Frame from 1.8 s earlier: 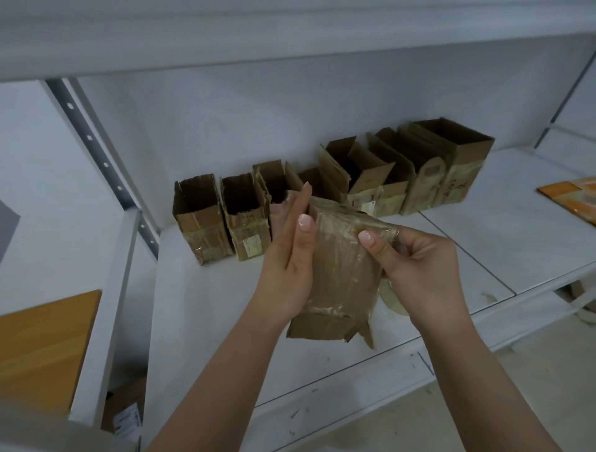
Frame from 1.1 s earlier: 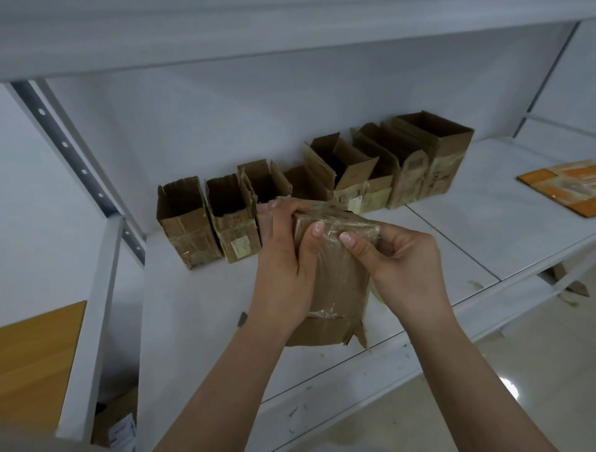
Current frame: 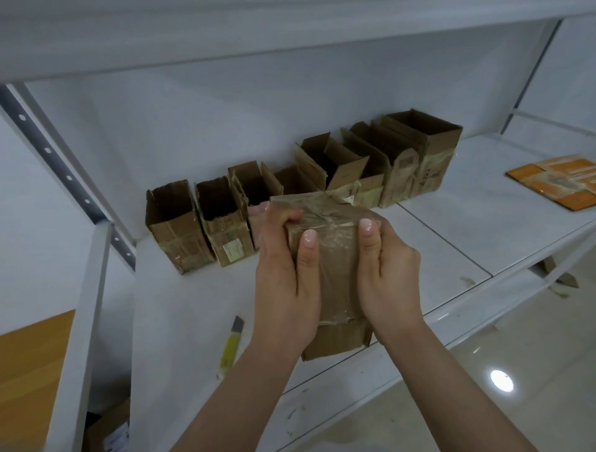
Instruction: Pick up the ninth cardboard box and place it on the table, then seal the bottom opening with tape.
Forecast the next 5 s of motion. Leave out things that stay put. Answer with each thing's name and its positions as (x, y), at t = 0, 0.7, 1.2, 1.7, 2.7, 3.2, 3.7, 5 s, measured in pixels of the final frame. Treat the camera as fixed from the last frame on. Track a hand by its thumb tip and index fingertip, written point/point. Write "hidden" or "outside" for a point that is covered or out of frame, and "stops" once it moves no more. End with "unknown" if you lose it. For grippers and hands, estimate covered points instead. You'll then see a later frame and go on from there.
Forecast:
brown cardboard box with shipping label: (333, 272) (313, 282) (324, 256) (333, 240) (340, 244) (336, 252) (336, 254) (337, 266)
left hand: (306, 229)/(303, 213) (211, 206)/(255, 203) (220, 223)/(219, 208) (339, 231)/(312, 187) (322, 224)/(316, 202) (299, 209)/(322, 201) (313, 220)/(319, 219) (323, 230)/(320, 224)
right hand: (370, 217)/(347, 219) (369, 219)/(372, 215) (361, 231)/(365, 224) (348, 233)/(371, 201) (357, 222)/(365, 221) (360, 216)/(364, 225) (367, 217)/(357, 226) (371, 217)/(362, 205)

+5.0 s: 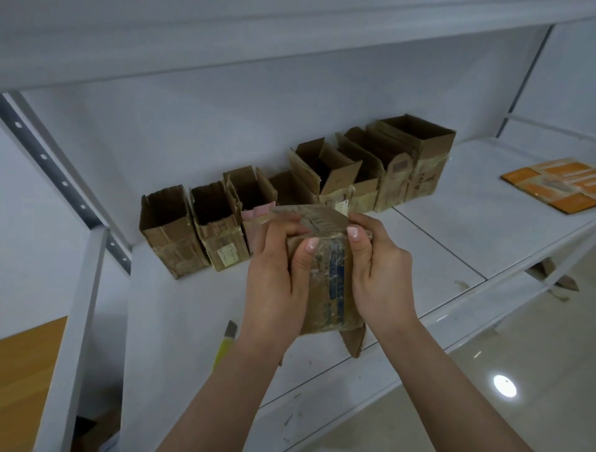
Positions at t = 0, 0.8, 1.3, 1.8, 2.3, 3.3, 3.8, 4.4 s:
brown cardboard box with shipping label: (324, 270) (289, 234) (324, 292) (335, 302) (338, 293) (487, 257) outside (548, 194)
left hand: (308, 234)/(307, 229) (237, 175)/(245, 183) (332, 239)/(312, 203) (325, 288)/(297, 236) (286, 231)/(279, 238) (428, 272)/(407, 288) (561, 242)/(549, 257) (513, 178)/(502, 190)
right hand: (356, 222)/(350, 210) (322, 266)/(325, 232) (344, 237)/(347, 238) (333, 236)/(333, 234) (352, 237)/(365, 217) (521, 251)/(519, 269) outside (572, 182)/(570, 193)

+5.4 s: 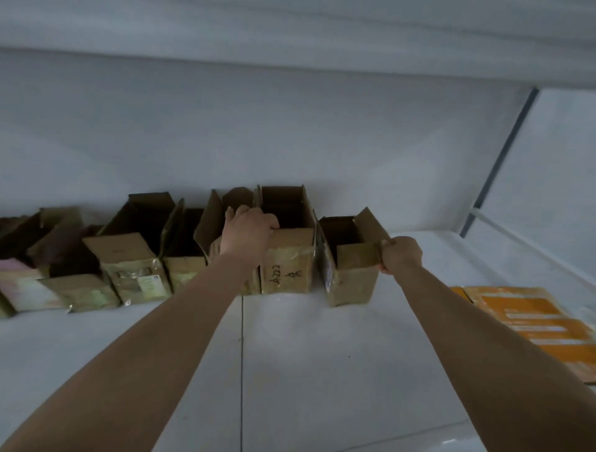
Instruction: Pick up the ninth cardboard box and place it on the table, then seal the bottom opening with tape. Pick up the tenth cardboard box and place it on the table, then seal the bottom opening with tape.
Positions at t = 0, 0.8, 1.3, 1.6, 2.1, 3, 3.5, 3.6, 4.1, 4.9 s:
orange printed cardboard box: (531, 328) (531, 328) (531, 328) (531, 328) (475, 384) (419, 369) (105, 384) (66, 376) outside outside
left hand: (263, 224)/(276, 221) (333, 266)/(341, 255) (445, 355)/(449, 337) (494, 374)/(485, 340) (433, 342)/(413, 329) (354, 325)/(330, 329) outside outside outside outside
right hand: (386, 242)/(383, 254) (408, 295)/(422, 279) (546, 389)/(556, 377) outside (568, 376)/(584, 374) (533, 353)/(541, 363) (193, 352)/(241, 344) (146, 344)/(205, 331) (65, 253)/(32, 298) outside

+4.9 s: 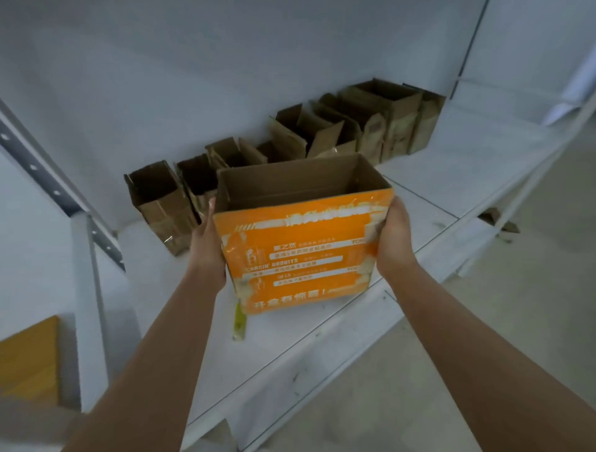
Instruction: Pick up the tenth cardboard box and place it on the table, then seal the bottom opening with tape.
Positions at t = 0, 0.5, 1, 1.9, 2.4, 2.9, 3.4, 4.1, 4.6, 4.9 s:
orange printed cardboard box: (303, 238) (306, 255) (310, 264) (309, 263) (315, 263) (315, 261) (321, 260) (313, 261) stops
roll of clear packing tape: hidden hidden hidden hidden (377, 230) (393, 219) (324, 192) (287, 213) (320, 205) (323, 209)
left hand: (218, 211)/(235, 228) (240, 224)/(258, 234) (244, 226)/(244, 216) (249, 222)/(251, 211) (309, 223)/(295, 200) (305, 218)/(290, 192) (302, 195)/(294, 172) (241, 190)/(252, 176) (237, 188)/(249, 170) (212, 190)/(218, 173)
right hand: (389, 189)/(362, 208) (374, 212)/(352, 217) (367, 218)/(362, 197) (362, 216)/(366, 213) (384, 232)/(371, 216) (401, 234)/(389, 230) (308, 173)/(303, 177) (284, 209)/(300, 218) (295, 180)/(296, 191) (281, 179)/(298, 199)

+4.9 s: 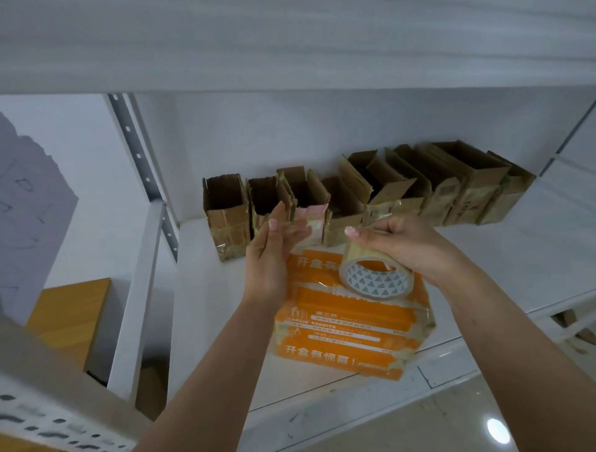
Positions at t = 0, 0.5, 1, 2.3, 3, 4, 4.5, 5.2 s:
orange printed cardboard box: (352, 317) (345, 316) (347, 317) (345, 316) (351, 325) (360, 313) (361, 310) (331, 308)
roll of clear packing tape: (376, 267) (358, 266) (358, 265) (357, 266) (346, 262) (419, 274) (491, 326) (457, 338)
yellow utility knife: (266, 343) (266, 343) (266, 343) (266, 343) (266, 343) (266, 343) (270, 335) (275, 323)
left hand: (276, 220)/(285, 204) (270, 256)/(274, 251) (277, 265)/(300, 282) (270, 256)/(278, 246) (346, 335)/(327, 247) (403, 345)/(394, 260) (399, 331)/(383, 252) (267, 322)/(258, 327)
right hand: (345, 231)/(354, 249) (318, 222)/(343, 243) (323, 219)/(340, 240) (329, 217)/(349, 244) (345, 234)/(339, 258) (415, 236)/(412, 267) (450, 291)/(464, 308) (429, 294)/(439, 317)

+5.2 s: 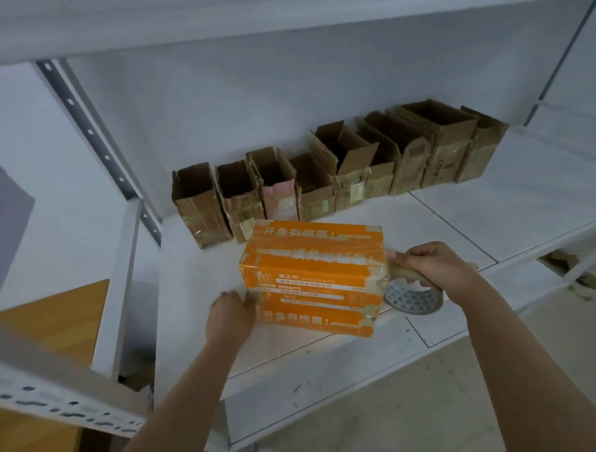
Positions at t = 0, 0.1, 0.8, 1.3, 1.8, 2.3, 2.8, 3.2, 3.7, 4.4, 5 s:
orange printed cardboard box: (315, 277) (315, 277) (315, 277) (315, 277) (315, 277) (315, 277) (315, 277) (305, 279) (307, 267) (301, 269) (301, 269)
roll of clear packing tape: (413, 288) (413, 288) (386, 298) (391, 310) (405, 316) (414, 311) (413, 341) (420, 308) (404, 294) (364, 267) (397, 301)
yellow utility knife: (248, 297) (249, 299) (302, 261) (358, 221) (380, 247) (378, 237) (377, 228) (382, 241) (328, 259) (303, 204) (210, 259)
left hand: (245, 298)/(238, 304) (244, 306)/(235, 302) (297, 204)/(303, 220) (356, 220)/(361, 245) (372, 244)/(365, 267) (377, 259)/(365, 265) (361, 255)/(357, 231) (360, 268)/(362, 249) (324, 296)/(346, 257) (328, 210)/(324, 230) (235, 255)/(236, 276)
right hand: (385, 251)/(396, 271) (386, 251)/(395, 270) (360, 262)/(372, 283) (374, 281)/(373, 282) (391, 286)/(389, 284) (395, 270)/(404, 280) (399, 298)/(405, 309) (417, 264)/(422, 277) (398, 250)/(401, 261) (372, 217)/(358, 199) (356, 256)/(374, 258)

